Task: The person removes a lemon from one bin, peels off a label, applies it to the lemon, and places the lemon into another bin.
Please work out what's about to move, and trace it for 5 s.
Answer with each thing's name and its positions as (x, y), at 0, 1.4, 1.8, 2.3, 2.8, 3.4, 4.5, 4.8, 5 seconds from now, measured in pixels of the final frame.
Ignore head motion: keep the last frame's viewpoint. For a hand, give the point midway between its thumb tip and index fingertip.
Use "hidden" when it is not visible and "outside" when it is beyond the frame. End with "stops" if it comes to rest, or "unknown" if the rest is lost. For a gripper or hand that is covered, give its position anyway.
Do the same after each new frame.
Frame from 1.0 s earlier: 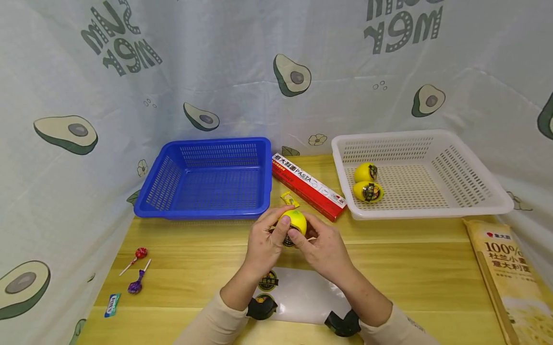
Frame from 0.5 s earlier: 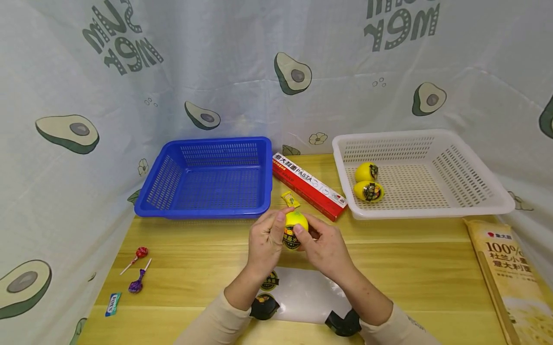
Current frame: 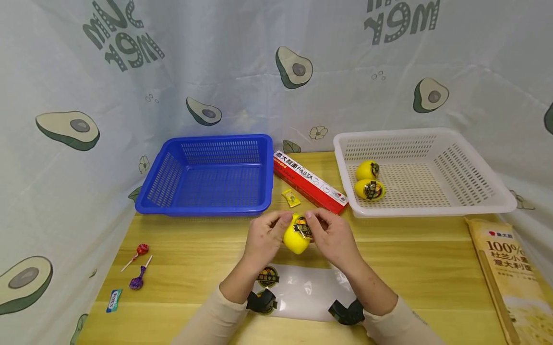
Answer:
yellow lemon with a round label: (297, 234) (310, 223) (307, 224) (301, 225) (305, 227) (301, 227) (286, 225) (284, 227) (287, 232)
left hand: (304, 215) (317, 218) (313, 217) (314, 216) (313, 227) (313, 221) (298, 211) (287, 215) (285, 222)
right hand: (314, 218) (319, 216) (320, 215) (322, 214) (305, 225) (313, 216) (302, 218) (300, 219) (300, 222)

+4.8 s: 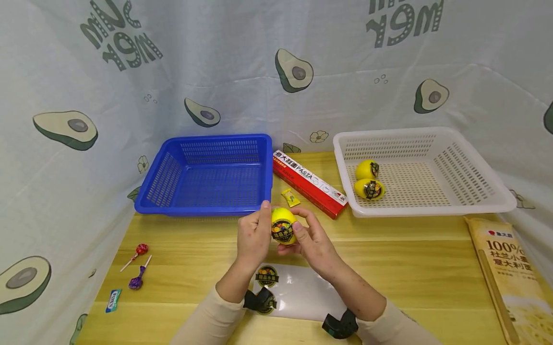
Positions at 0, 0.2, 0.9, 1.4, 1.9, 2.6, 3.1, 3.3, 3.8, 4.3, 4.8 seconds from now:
yellow lemon with a round label: (283, 226) (286, 231) (291, 229) (296, 226) (296, 230) (294, 230) (293, 230) (294, 230) (295, 224) (294, 222) (299, 228)
left hand: (286, 215) (284, 221) (298, 215) (306, 214) (310, 231) (310, 234) (313, 234) (314, 234) (310, 225) (308, 226) (312, 232)
right hand: (300, 218) (299, 222) (299, 222) (308, 216) (306, 221) (305, 223) (306, 225) (306, 224) (302, 219) (306, 219) (308, 226)

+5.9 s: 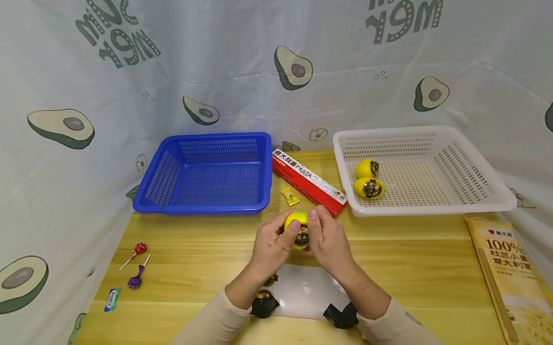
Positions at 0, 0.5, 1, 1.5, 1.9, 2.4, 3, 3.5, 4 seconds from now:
yellow lemon with a round label: (297, 229) (298, 232) (298, 234) (298, 235) (299, 235) (301, 230) (302, 233) (332, 198) (357, 156)
left hand: (313, 219) (308, 222) (306, 225) (305, 227) (314, 223) (315, 224) (316, 232) (347, 196) (373, 152)
right hand: (317, 220) (315, 218) (312, 220) (311, 225) (315, 220) (321, 214) (410, 209) (440, 205) (439, 205)

